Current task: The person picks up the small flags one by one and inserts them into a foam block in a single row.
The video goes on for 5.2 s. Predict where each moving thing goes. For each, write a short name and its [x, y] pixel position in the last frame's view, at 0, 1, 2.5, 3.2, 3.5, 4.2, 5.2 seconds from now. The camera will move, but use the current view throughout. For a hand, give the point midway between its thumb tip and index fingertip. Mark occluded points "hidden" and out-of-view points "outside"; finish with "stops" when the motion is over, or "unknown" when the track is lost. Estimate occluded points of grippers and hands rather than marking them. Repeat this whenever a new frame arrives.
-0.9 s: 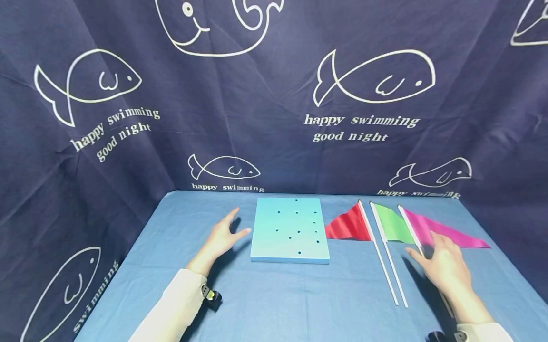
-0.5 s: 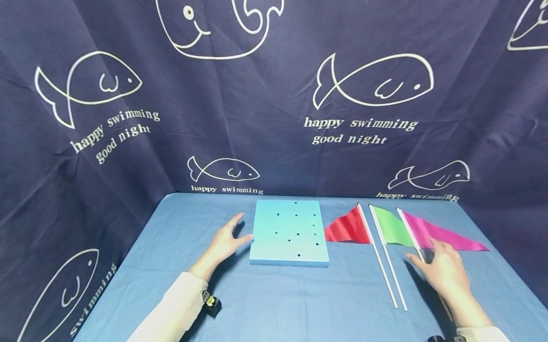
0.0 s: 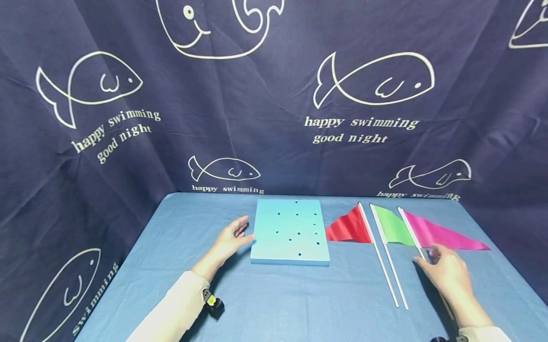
pink flag on white stick: [426, 232] [426, 233] [427, 233] [416, 211] [411, 202] [394, 187] [372, 167]
right hand: [430, 253] [434, 265] [436, 266] unknown

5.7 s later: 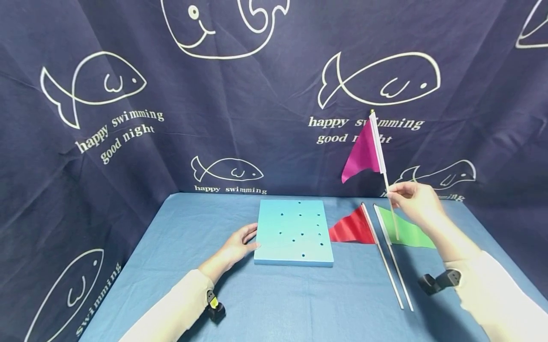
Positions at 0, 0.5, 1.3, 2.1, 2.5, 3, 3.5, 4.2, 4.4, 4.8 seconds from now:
pink flag on white stick: [368, 155] [356, 147] [333, 139] [317, 138] [310, 140] [309, 145] [294, 149] [277, 156] stops
right hand: [394, 194] [377, 183] [352, 176] [329, 173] [315, 175] [308, 181] [292, 184] [287, 187] stops

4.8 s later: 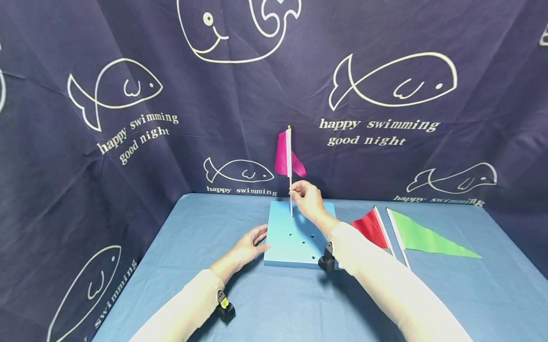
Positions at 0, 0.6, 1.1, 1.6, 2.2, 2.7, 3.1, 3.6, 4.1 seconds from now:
right hand: [297, 191] [300, 190] [298, 191] [299, 190] [314, 191] [329, 195] [347, 201] [363, 205] [374, 209]

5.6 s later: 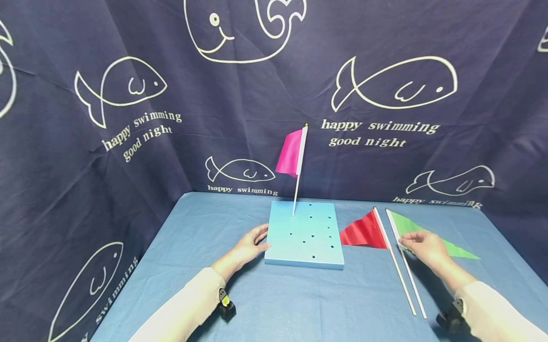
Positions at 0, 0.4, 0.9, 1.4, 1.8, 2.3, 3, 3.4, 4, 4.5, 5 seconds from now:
green flag on white stick: [407, 227] [407, 227] [407, 227] [408, 233] [409, 234] [405, 234] [411, 233] [405, 217] [404, 198] [400, 186] [390, 175]
right hand: [409, 240] [411, 246] [411, 255] [411, 261] [413, 264] [416, 265] [419, 257] [423, 243] [422, 228] [417, 217] [399, 204]

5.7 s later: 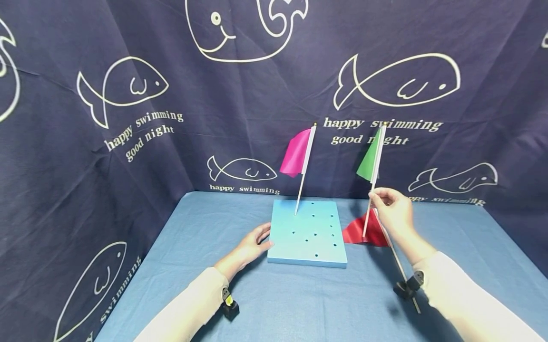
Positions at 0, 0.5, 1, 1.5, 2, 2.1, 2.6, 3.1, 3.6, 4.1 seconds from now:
green flag on white stick: [371, 163] [360, 158] [349, 157] [341, 156] [339, 155] [338, 155] [335, 156] [332, 157] [329, 157] [327, 158]
right hand: [377, 194] [362, 189] [350, 187] [339, 183] [334, 181] [333, 181] [328, 181] [325, 185] stops

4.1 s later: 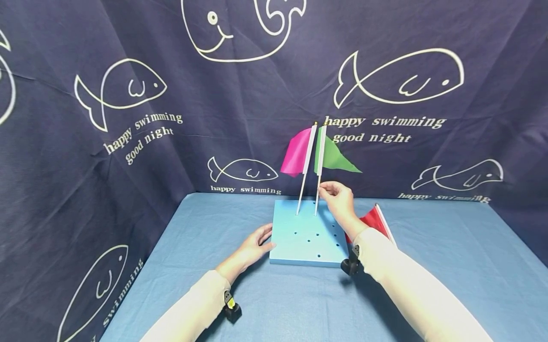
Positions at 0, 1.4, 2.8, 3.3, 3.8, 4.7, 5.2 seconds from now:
right hand: [324, 187] [334, 189] [367, 209] [373, 217] [382, 230] [407, 258] [410, 271]

